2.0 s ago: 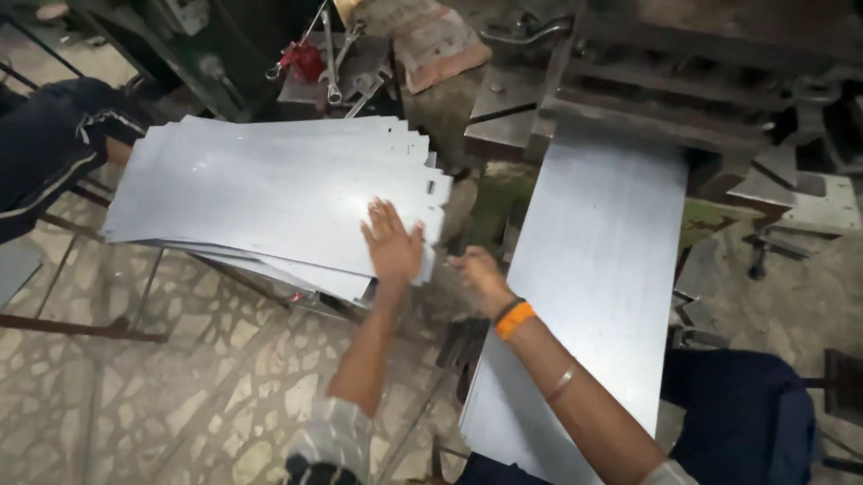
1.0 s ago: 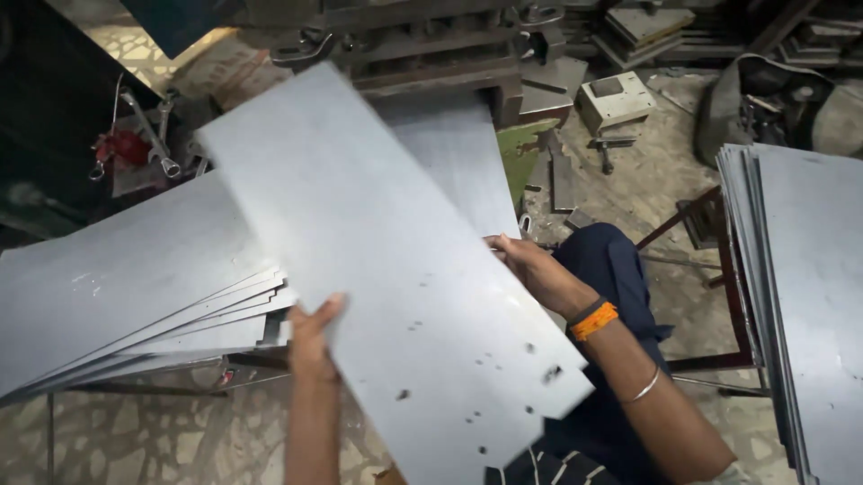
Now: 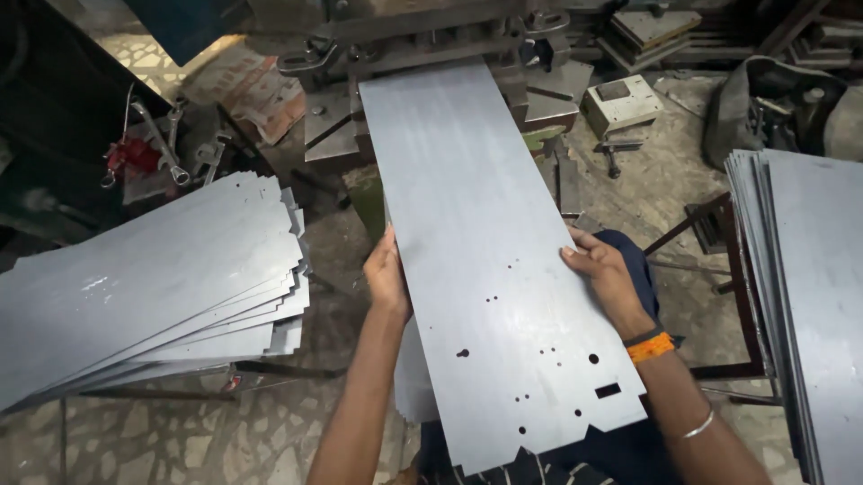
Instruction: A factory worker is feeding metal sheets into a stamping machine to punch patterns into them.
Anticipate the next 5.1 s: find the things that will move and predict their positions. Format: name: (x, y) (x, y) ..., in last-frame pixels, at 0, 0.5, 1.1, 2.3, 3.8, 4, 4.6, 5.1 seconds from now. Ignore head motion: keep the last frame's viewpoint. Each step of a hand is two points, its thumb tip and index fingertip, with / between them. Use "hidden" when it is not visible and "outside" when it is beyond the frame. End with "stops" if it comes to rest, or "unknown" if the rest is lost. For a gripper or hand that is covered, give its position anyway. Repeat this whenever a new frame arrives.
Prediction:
punched grey metal sheet: (488, 256) (459, 186) (455, 159) (460, 169) (461, 270) stops
punched grey metal sheet: (146, 276) (146, 276) (146, 276) (146, 276) (146, 276) (146, 276) (114, 317) (203, 299)
left hand: (403, 238)/(397, 222) (384, 167)/(391, 165) (404, 134)/(394, 124) (407, 140)/(400, 137) (293, 308)/(285, 296) (262, 282)/(258, 272) (225, 268)/(190, 264) (125, 368)/(162, 362)
right hand: (569, 251)/(567, 233) (519, 151)/(525, 144) (504, 112)/(507, 105) (505, 118)/(506, 111) (429, 305)/(421, 293) (340, 298)/(333, 291) (308, 264)/(321, 254) (290, 294)/(300, 283)

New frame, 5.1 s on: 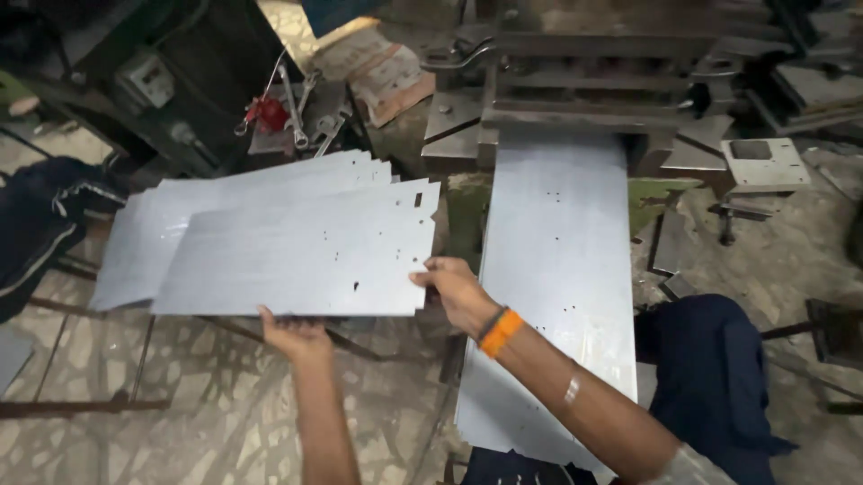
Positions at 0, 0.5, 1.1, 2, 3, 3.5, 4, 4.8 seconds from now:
punched grey metal sheet: (303, 252) (479, 324) (622, 274) (595, 168) (586, 175) (584, 185) (583, 345) (578, 335)
punched grey metal sheet: (155, 229) (155, 229) (155, 229) (155, 229) (155, 229) (155, 229) (155, 229) (242, 234)
left hand: (254, 301)/(276, 303) (428, 344)/(415, 317) (564, 249)/(561, 241) (553, 140)/(547, 135) (548, 144)/(534, 138) (535, 160)/(523, 149) (527, 391)/(530, 351) (371, 234)/(353, 215)
right hand: (407, 277)/(416, 268) (665, 304)/(615, 306) (725, 284)/(723, 260) (676, 143)/(680, 126) (653, 159)/(668, 141) (654, 172)/(673, 157) (668, 417)/(667, 375) (521, 274)/(517, 251)

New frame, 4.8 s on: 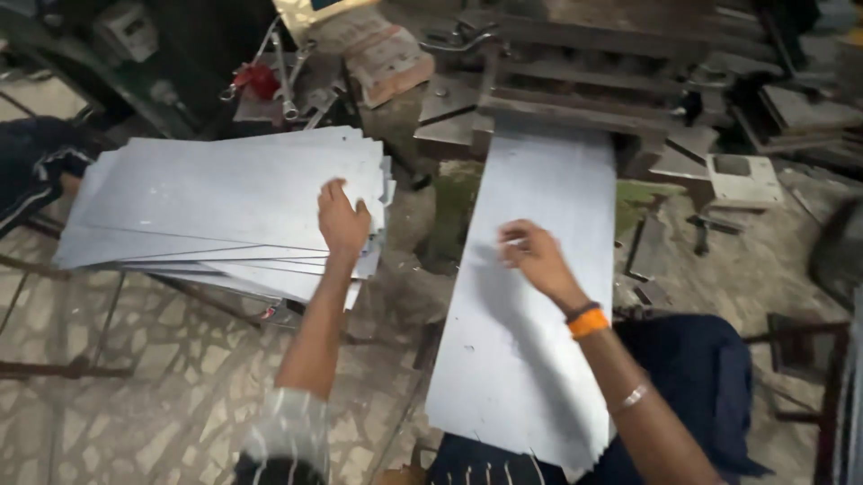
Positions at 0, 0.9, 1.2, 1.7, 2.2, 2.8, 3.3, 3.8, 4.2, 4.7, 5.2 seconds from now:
punched grey metal sheet: (229, 191) (325, 224) (438, 265) (578, 285) (585, 270) (579, 168) (582, 161) (588, 159) (582, 164) (585, 168) (571, 280)
left hand: (361, 205)/(345, 184) (287, 247)/(282, 243) (379, 277)/(360, 265) (548, 293)/(535, 271) (514, 246)/(507, 232) (548, 130)/(541, 115) (552, 117)/(541, 111) (557, 117)/(547, 113) (547, 122)/(536, 118) (551, 123)/(539, 123) (519, 272)/(510, 263)
right hand: (507, 252)/(505, 230) (439, 234)/(436, 255) (584, 246)/(568, 253) (718, 314)/(690, 295) (709, 302)/(707, 279) (667, 148)/(671, 137) (663, 137)/(666, 127) (663, 142)/(665, 131) (658, 145)/(659, 136) (663, 151)/(677, 142) (640, 276)/(645, 258)

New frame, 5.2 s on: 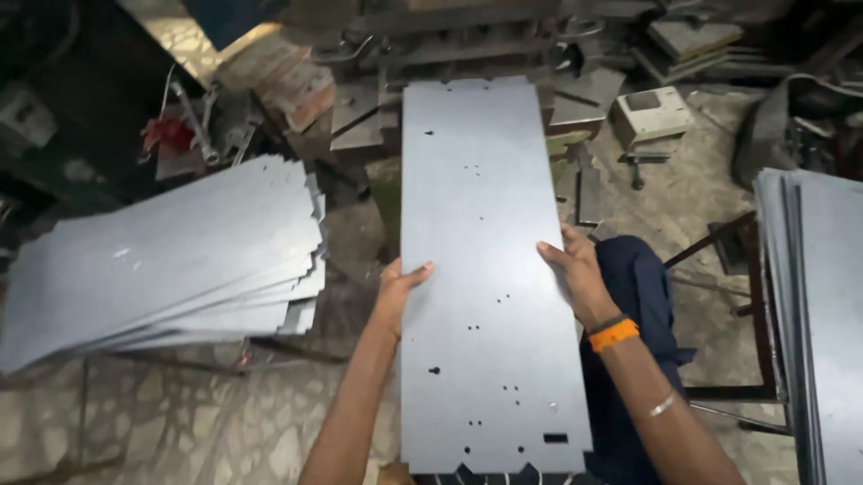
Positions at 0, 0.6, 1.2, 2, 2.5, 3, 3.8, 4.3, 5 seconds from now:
punched grey metal sheet: (485, 263) (481, 303) stops
punched grey metal sheet: (162, 249) (162, 249) (142, 225) (411, 328) (585, 313) (571, 224) (485, 84) (480, 83) (477, 92)
left hand: (431, 269)/(424, 261) (341, 217)/(326, 210) (298, 231)/(265, 221) (388, 335)/(365, 317) (489, 302)/(473, 275) (470, 234)/(467, 231) (430, 99)/(423, 91) stops
right hand: (540, 244)/(544, 224) (498, 207)/(502, 180) (341, 231)/(351, 226) (587, 208)/(560, 227) (604, 254)/(642, 262) (612, 237)/(608, 241) (539, 95)/(541, 88) (536, 94)/(538, 88) (538, 100)/(543, 95)

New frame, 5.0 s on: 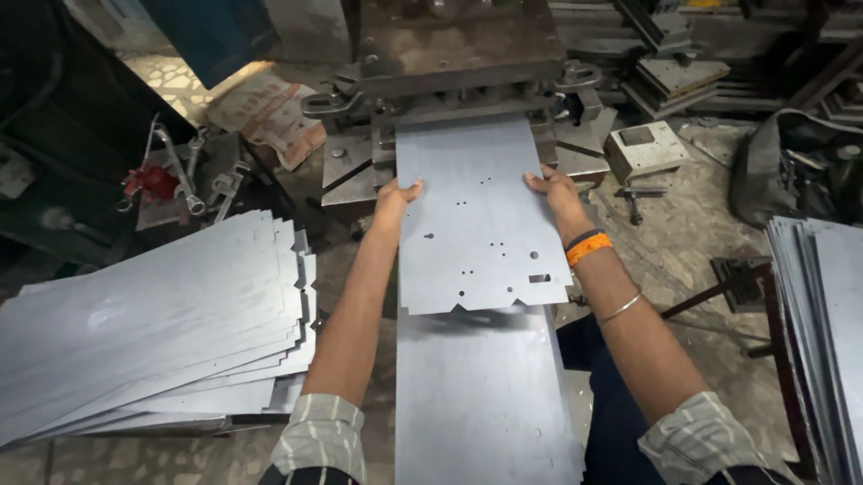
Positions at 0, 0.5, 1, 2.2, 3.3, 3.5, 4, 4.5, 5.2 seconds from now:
punched grey metal sheet: (475, 209) (486, 226) (499, 393) (507, 377) stops
punched grey metal sheet: hidden hidden hidden (59, 403) (412, 403) (485, 387) (528, 330) (475, 205) (477, 184)
left hand: (423, 183)/(413, 177) (428, 191)/(418, 185) (419, 318)/(423, 317) (267, 344)/(228, 330) (376, 421)/(351, 394) (444, 401)/(428, 372) (430, 298)/(430, 283) (391, 187)/(402, 188) (422, 167)/(418, 167)
right hand: (534, 178)/(539, 170) (533, 182)/(546, 170) (547, 296)/(545, 277) (319, 336)/(319, 322) (532, 335)/(498, 339) (559, 357)/(582, 379) (604, 323)/(600, 302) (540, 176)/(539, 171) (526, 146)/(530, 145)

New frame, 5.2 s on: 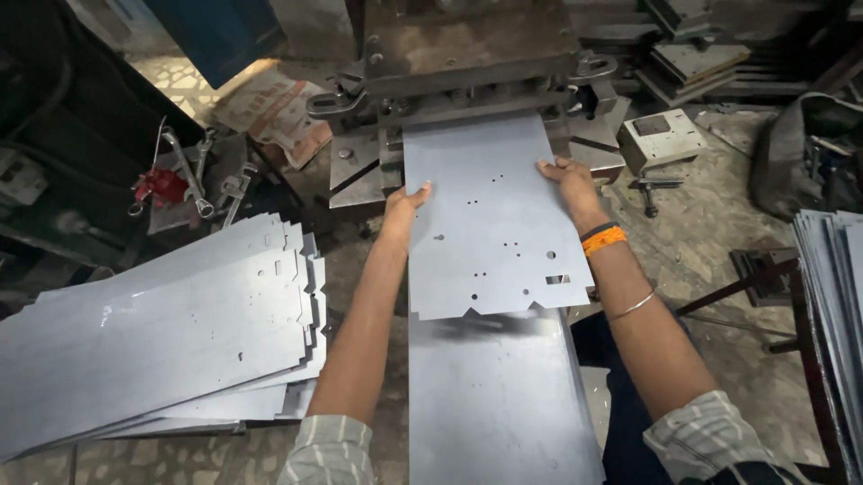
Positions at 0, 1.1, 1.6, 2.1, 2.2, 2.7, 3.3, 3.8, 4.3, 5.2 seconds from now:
punched grey metal sheet: (488, 209) (487, 244) (491, 395) (445, 374) stops
punched grey metal sheet: (155, 330) (155, 330) (155, 330) (155, 330) (155, 330) (171, 354) (400, 339) (513, 317) (504, 262) (482, 204)
left hand: (430, 187)/(426, 186) (429, 229)/(421, 216) (437, 364)/(430, 351) (293, 311)/(269, 300) (262, 311)/(228, 295) (218, 392)/(161, 416) (340, 427)/(322, 411) (454, 358)/(444, 354) (428, 259)/(437, 258) (427, 182)/(423, 175)
right hand: (540, 166)/(545, 165) (547, 206)/(552, 191) (544, 347)/(553, 342) (492, 297)/(502, 270) (433, 299)/(431, 269) (311, 339)/(317, 330) (508, 344)/(477, 348) (593, 336)/(614, 360) (560, 240)/(565, 227) (544, 167)/(545, 151)

